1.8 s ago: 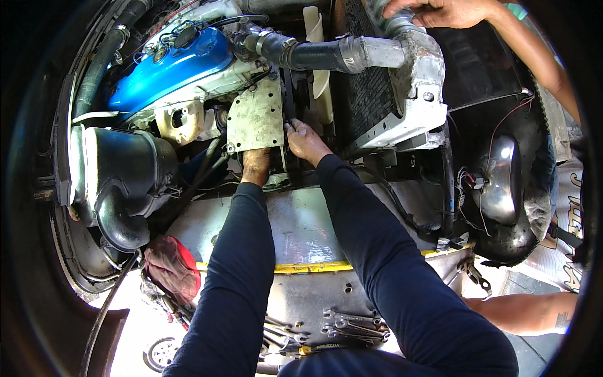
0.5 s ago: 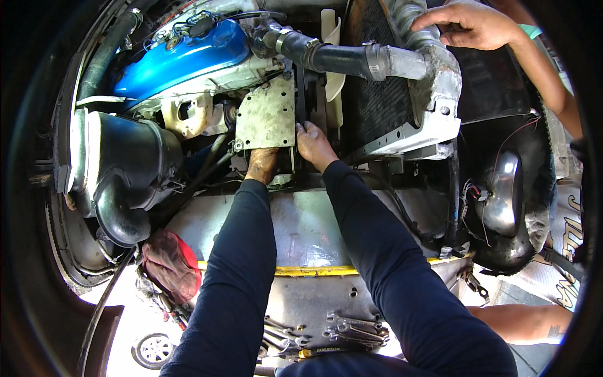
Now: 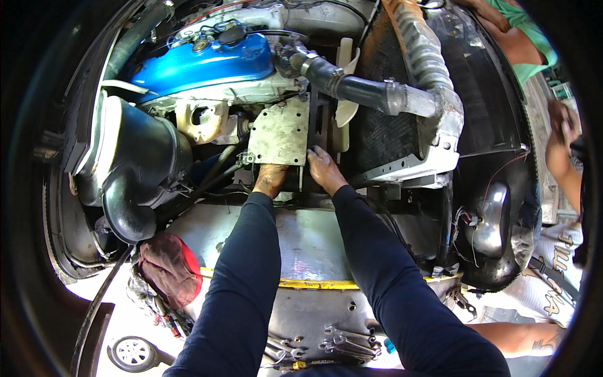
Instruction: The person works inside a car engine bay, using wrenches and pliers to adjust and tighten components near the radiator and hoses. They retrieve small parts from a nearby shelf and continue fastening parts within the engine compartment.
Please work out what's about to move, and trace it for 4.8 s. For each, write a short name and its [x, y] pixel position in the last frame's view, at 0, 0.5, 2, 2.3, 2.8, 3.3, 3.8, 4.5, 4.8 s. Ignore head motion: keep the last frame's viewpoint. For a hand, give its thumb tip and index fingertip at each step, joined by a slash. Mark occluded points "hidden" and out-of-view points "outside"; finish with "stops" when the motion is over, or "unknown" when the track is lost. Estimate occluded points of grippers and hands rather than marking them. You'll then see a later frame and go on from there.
left hand: [295, 153]/[286, 137] [292, 154]/[284, 140] [286, 153]/[278, 141] [286, 153]/[279, 140] [282, 153]/[273, 138] [274, 163]/[278, 148] [272, 162]/[277, 149] [272, 163]/[274, 148] [278, 157]/[277, 146]
right hand: [312, 157]/[308, 149] [305, 148]/[306, 147] [301, 146]/[310, 137] [301, 144]/[310, 137] [297, 145]/[306, 136] [301, 160]/[300, 155] [295, 150]/[299, 146] [291, 147]/[296, 144] [294, 149]/[300, 147]

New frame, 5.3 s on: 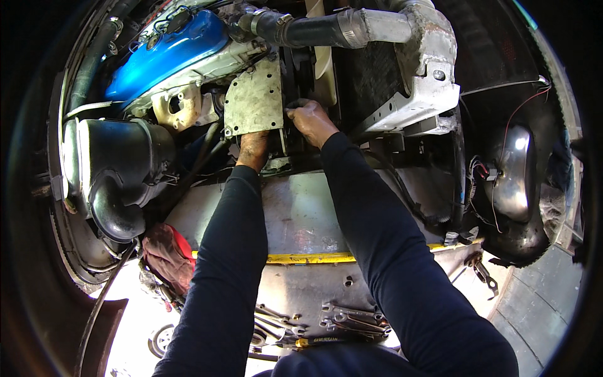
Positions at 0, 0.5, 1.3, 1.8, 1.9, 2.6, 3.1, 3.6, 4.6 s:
left hand: [268, 116]/[265, 107] [272, 116]/[269, 107] [271, 116]/[272, 109] [273, 121]/[272, 111] [275, 123]/[274, 110] [273, 129]/[272, 112] [273, 122]/[273, 115] [267, 133]/[272, 116] [261, 137]/[267, 119]

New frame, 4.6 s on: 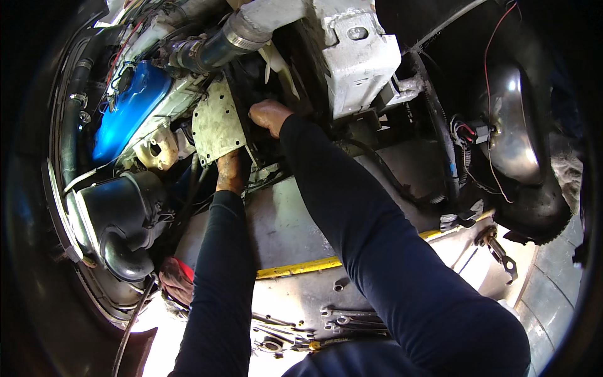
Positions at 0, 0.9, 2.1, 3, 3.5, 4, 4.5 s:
left hand: [244, 151]/[244, 133] [239, 153]/[239, 140] [243, 154]/[242, 144] [219, 149]/[228, 141] [220, 147]/[230, 139] [224, 154]/[232, 148] [231, 153]/[231, 148]
right hand: [267, 125]/[258, 121] [251, 133]/[254, 131] [262, 145]/[251, 130] [245, 135]/[245, 138] [243, 143]/[246, 144] [247, 148]/[242, 139] [250, 146]/[243, 135]

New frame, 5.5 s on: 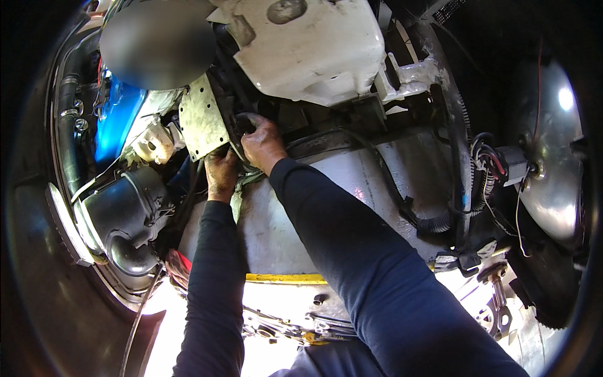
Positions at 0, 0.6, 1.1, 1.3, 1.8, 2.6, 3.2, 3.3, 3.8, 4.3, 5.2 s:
right hand: [244, 134]/[239, 120] [248, 131]/[245, 119] [249, 136]/[244, 123] [247, 138]/[246, 125] [249, 139]/[246, 126] [248, 145]/[244, 133] [247, 140]/[244, 129] stops

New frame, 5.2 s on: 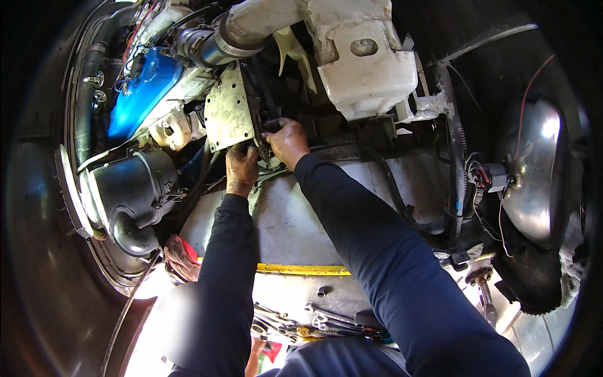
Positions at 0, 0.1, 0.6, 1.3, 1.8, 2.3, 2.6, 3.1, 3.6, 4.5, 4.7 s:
brass-coloured bolt: hidden hidden hidden [286, 137] [254, 242] [280, 308] [293, 337] [311, 370] stops
small round metal nut: hidden hidden hidden [245, 157] [256, 263] [321, 349] hidden hidden hidden [296, 350] [298, 345]
left hand: [253, 148]/[256, 142] [256, 148]/[257, 140] [255, 148]/[257, 139] [246, 160]/[250, 157] [246, 269]/[253, 260] [322, 356]/[321, 351] [298, 362]/[311, 354] [308, 364]/[312, 357] [312, 363]/[316, 355] [284, 349]/[294, 342] [284, 344]/[295, 339]
right hand: [261, 135]/[265, 128] [263, 134]/[268, 128] [262, 134]/[267, 127] [292, 129]/[290, 131] [265, 247]/[247, 232] [327, 375]/[334, 360] [317, 371]/[316, 360] [314, 376]/[318, 371] [315, 376]/[320, 367] [308, 376]/[309, 366] [315, 376]/[317, 367]

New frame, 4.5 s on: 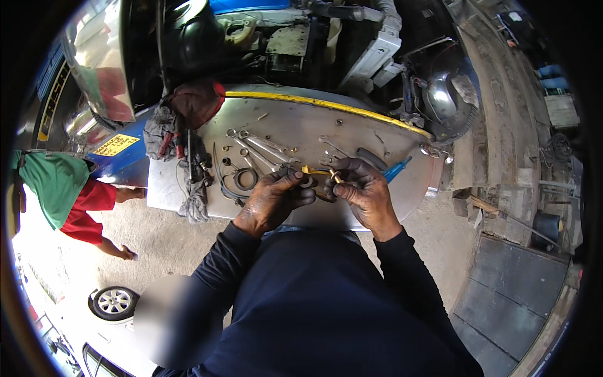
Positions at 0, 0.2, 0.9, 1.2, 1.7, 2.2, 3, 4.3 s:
brass-coloured bolt: [335, 176] [339, 178] [313, 190] [321, 176] [321, 177] [326, 179] [318, 175] [323, 183]
left hand: [297, 172]/[303, 173] [295, 171]/[303, 172] [307, 178]/[317, 177] [311, 175]/[312, 179] [316, 178]/[314, 174] [317, 177]/[321, 180] [305, 173]/[316, 172] [313, 178]/[328, 158]
right hand: [335, 186]/[337, 171] [344, 182]/[342, 175] [320, 193]/[323, 181] [327, 185]/[331, 174] [322, 184]/[326, 169] [322, 185]/[324, 172] [327, 185]/[326, 171] [331, 188]/[332, 178]

